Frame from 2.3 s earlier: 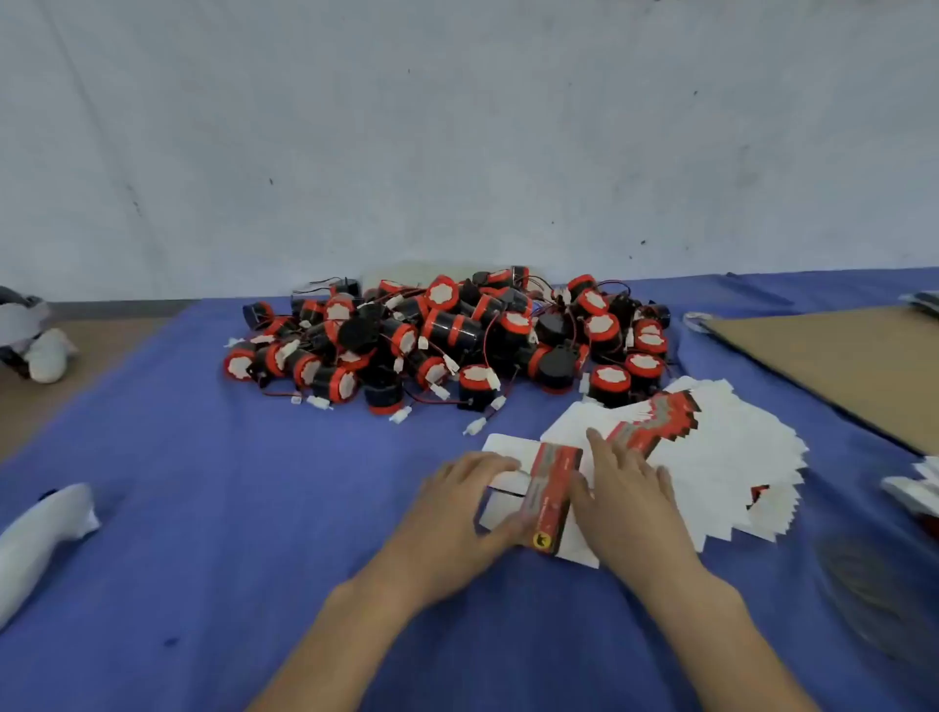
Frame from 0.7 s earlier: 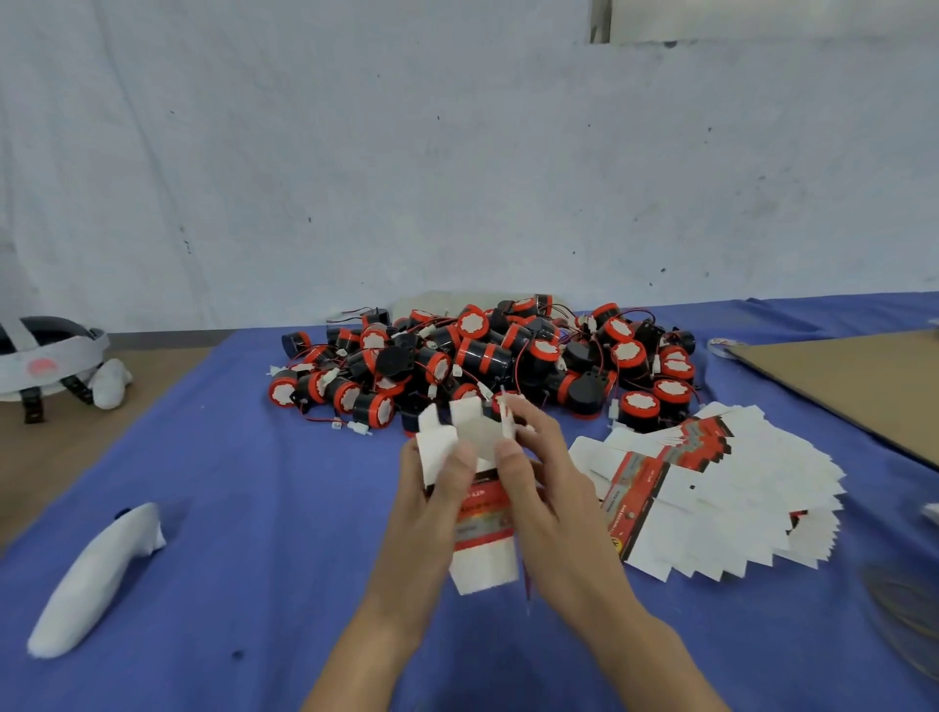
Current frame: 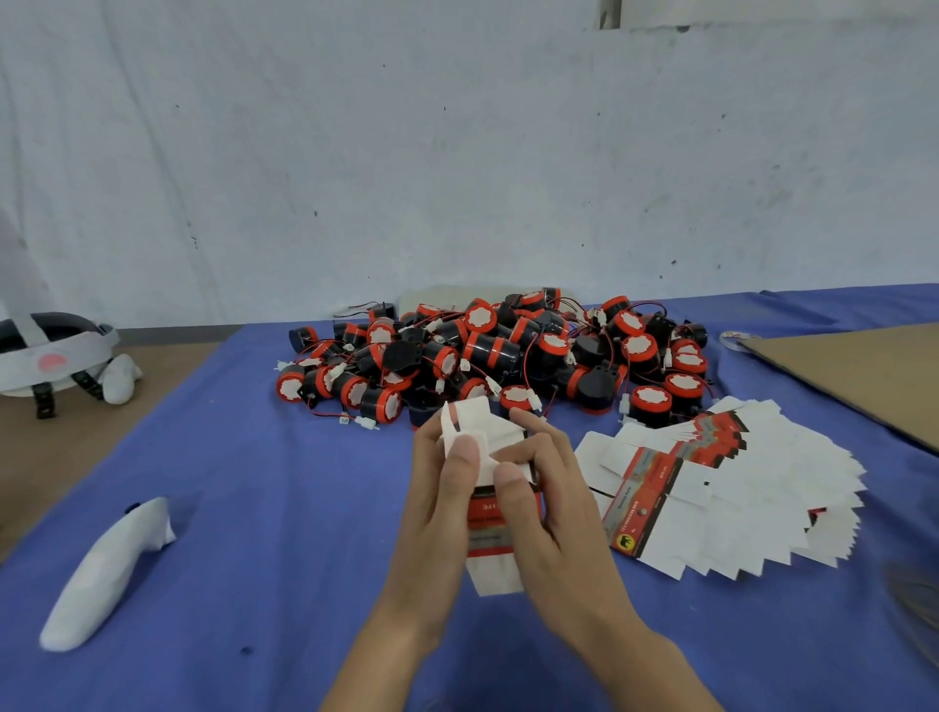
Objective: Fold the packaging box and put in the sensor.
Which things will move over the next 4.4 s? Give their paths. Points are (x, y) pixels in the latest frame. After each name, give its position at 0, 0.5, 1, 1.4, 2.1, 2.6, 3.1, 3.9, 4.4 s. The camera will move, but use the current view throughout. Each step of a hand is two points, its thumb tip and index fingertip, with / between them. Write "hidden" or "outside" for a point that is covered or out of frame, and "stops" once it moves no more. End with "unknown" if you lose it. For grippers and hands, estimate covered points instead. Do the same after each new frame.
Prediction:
red and white packaging box: (491, 499) (515, 508) (523, 499) (530, 499) (504, 503) (508, 517) (510, 513) (505, 523) (505, 523)
black and red wired sensor: (424, 405) (424, 405) (424, 405) (424, 405) (424, 405) (424, 405) (425, 404) (376, 294) (544, 438)
left hand: (474, 442)/(486, 412) (458, 429)/(513, 416) (537, 483)/(531, 441) (506, 459)/(553, 457) (501, 546)/(537, 526) (423, 432)/(446, 442) (443, 413)/(417, 385) (381, 295)/(368, 270) (517, 440)/(511, 354)
right hand: (498, 458)/(483, 466) (547, 479)/(513, 442) (509, 490)/(525, 412) (533, 482)/(535, 408) (515, 492)/(509, 451) (526, 496)/(524, 464) (521, 497)/(522, 448) (608, 392)/(603, 344) (539, 416)/(521, 372)

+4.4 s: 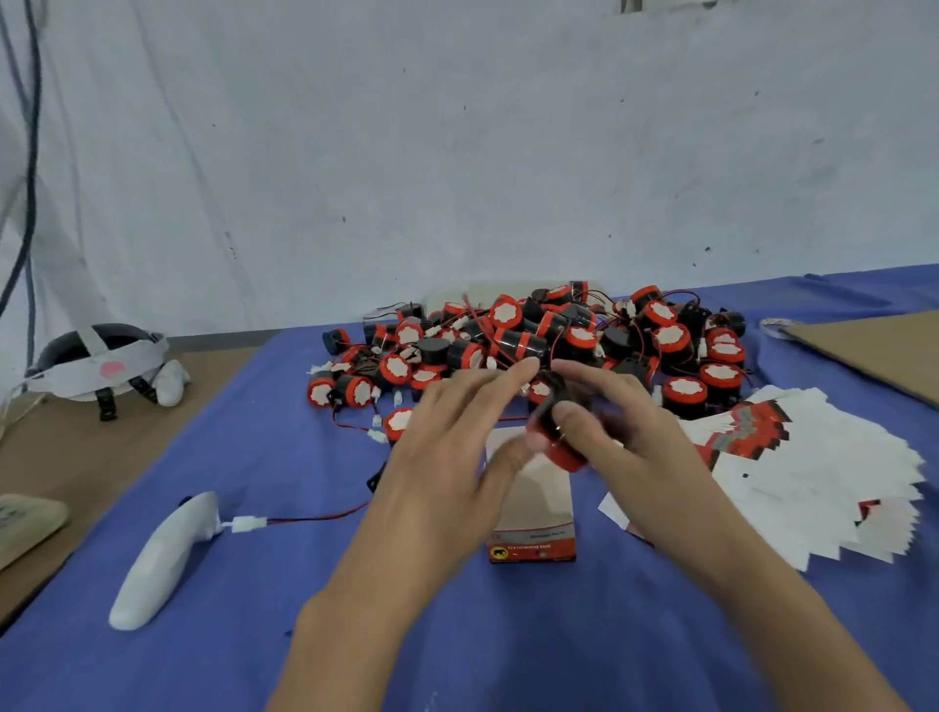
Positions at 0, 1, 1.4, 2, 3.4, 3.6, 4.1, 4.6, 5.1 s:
black and red wired sensor: (569, 429) (546, 398) (504, 425) (491, 455) (517, 514) (523, 512) stops
left hand: (541, 430)/(533, 345) (501, 421)/(528, 437) (485, 414)/(512, 422) (470, 442)/(478, 426) (507, 517)/(494, 505) (518, 522)/(525, 490) (495, 511)/(496, 485) (483, 560)/(503, 496) (517, 502)/(526, 463)
right hand: (563, 406)/(544, 363) (585, 403)/(577, 363) (507, 458)/(511, 405) (506, 532)/(527, 432) (539, 503)/(534, 469) (542, 502)/(538, 482) (548, 500)/(547, 481) (545, 499)/(545, 470) (547, 492)/(543, 478)

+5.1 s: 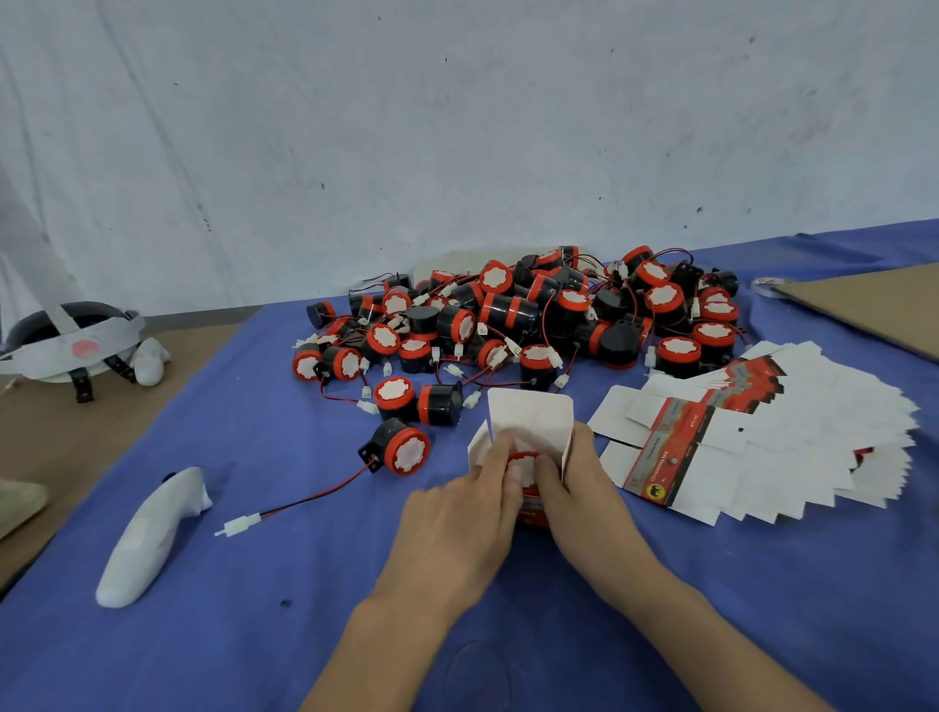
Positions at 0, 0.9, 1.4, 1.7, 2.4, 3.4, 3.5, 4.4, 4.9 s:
red and white packaging box: (525, 464) (526, 492) (522, 501) (522, 508) (526, 503) (533, 504) (532, 504) (842, 509) hidden
left hand: (513, 463)/(521, 424) (488, 462)/(510, 455) (515, 513)/(522, 465) (509, 485)/(518, 461) (512, 524)/(525, 484) (528, 520)/(547, 513) (530, 519)/(550, 511) (817, 444)/(851, 438) unknown
right hand: (543, 453)/(538, 439) (545, 448)/(524, 446) (537, 506)/(515, 460) (542, 482)/(518, 460) (548, 527)/(523, 495) (549, 526)/(552, 519) (546, 523)/(549, 508) (922, 418)/(866, 443) outside

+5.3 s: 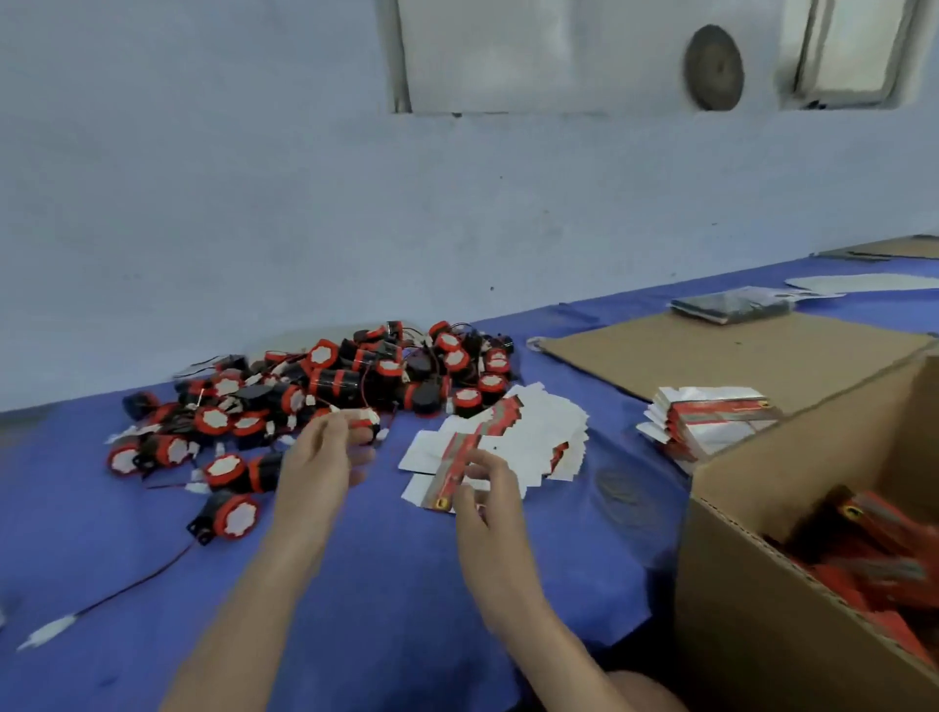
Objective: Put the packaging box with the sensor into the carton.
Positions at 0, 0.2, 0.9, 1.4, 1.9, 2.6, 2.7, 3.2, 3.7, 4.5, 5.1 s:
red and white packaging box: (450, 470) (450, 470) (421, 498) (390, 455) (360, 474) (339, 476) (338, 477) (350, 491) (357, 480) (334, 455) (351, 499)
left hand: (339, 413)/(364, 412) (302, 460)/(312, 451) (437, 529)/(415, 481) (355, 453)/(362, 483) (380, 478)/(385, 439) (325, 448)/(340, 418) (324, 450)/(343, 421) (338, 452)/(360, 452) (370, 470)/(368, 439) (355, 478)/(345, 425) (284, 460)/(297, 439)
right hand: (464, 482)/(455, 449) (419, 456)/(417, 423) (445, 462)/(443, 432) (433, 408)/(426, 408) (356, 435)/(377, 397) (353, 445)/(338, 433) (351, 444)/(335, 449) (365, 467)/(344, 448) (349, 478)/(359, 417) (372, 472)/(362, 429) (379, 501)/(372, 481)

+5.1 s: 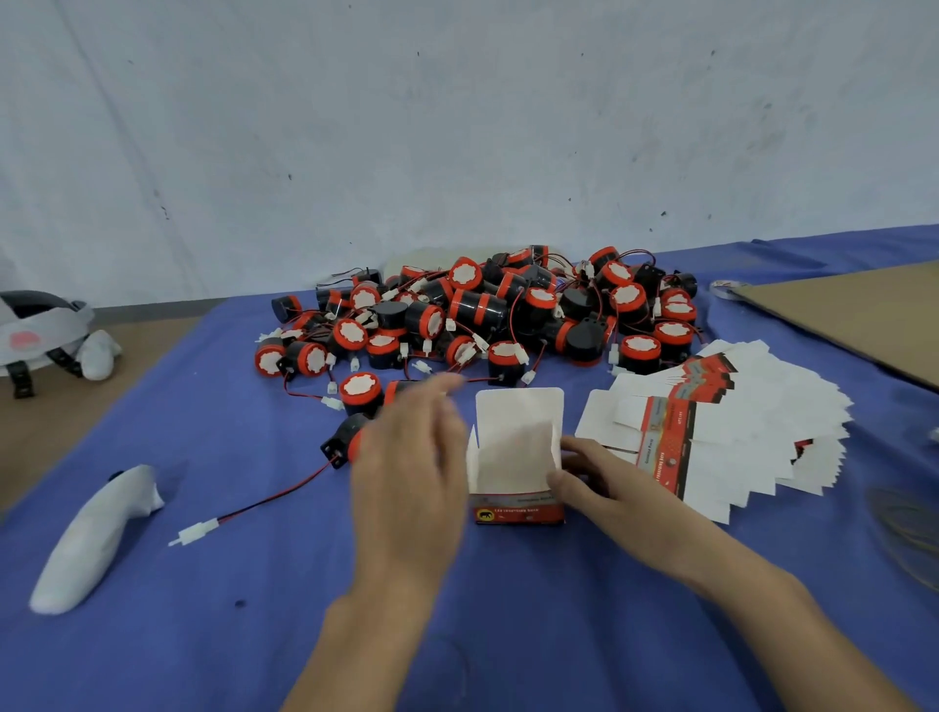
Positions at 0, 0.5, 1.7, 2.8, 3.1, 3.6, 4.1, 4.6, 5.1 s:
black and red wired sensor: (348, 439) (353, 422) (606, 399) (500, 450) (506, 475) stops
left hand: (444, 404)/(460, 378) (302, 453)/(320, 412) (584, 414)/(583, 360) (485, 424)/(468, 404) (478, 446)/(476, 461) (486, 468)/(498, 445) (477, 472)/(487, 458) (467, 477)/(495, 428) (449, 484)/(464, 474)
right hand: (547, 473)/(537, 444) (636, 385)/(641, 331) (615, 384)/(542, 360) (485, 506)/(520, 436) (492, 516)/(514, 450) (522, 453)/(524, 445) stops

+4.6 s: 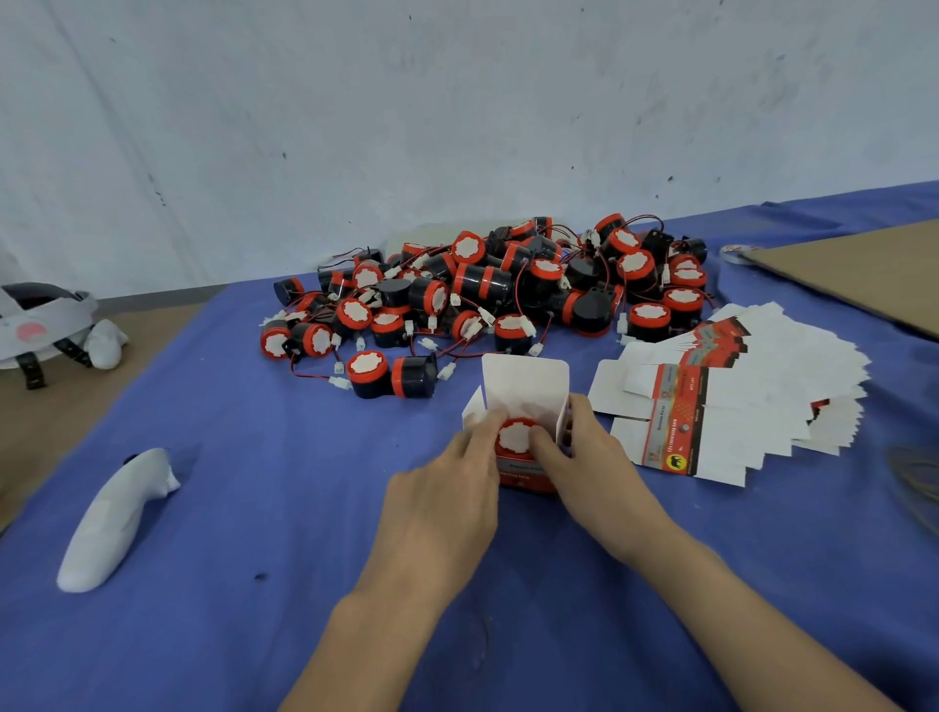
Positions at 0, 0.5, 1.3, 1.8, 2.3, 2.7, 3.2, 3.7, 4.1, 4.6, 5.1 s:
red and white packaging box: (524, 433) (520, 435) (512, 442) (508, 464) (509, 463) (510, 468) (508, 467) (508, 467) (505, 464) (526, 416) (754, 485)
left hand: (478, 448)/(505, 399) (460, 456)/(474, 446) (469, 422)/(474, 416) (440, 449)/(482, 440) (501, 473)/(502, 439) (494, 449)/(496, 440) (489, 465)/(495, 449) (501, 484)/(513, 465) (500, 484)/(513, 469) (477, 369)/(503, 387) (643, 418)/(693, 445)
right hand: (530, 420)/(539, 414) (529, 426)/(533, 411) (543, 411)/(546, 378) (557, 435)/(518, 429) (527, 470)/(501, 426) (527, 453)/(504, 436) (534, 475)/(502, 429) (538, 483)/(501, 434) (535, 495)/(505, 447) (531, 377)/(517, 382) (787, 422)/(738, 420)

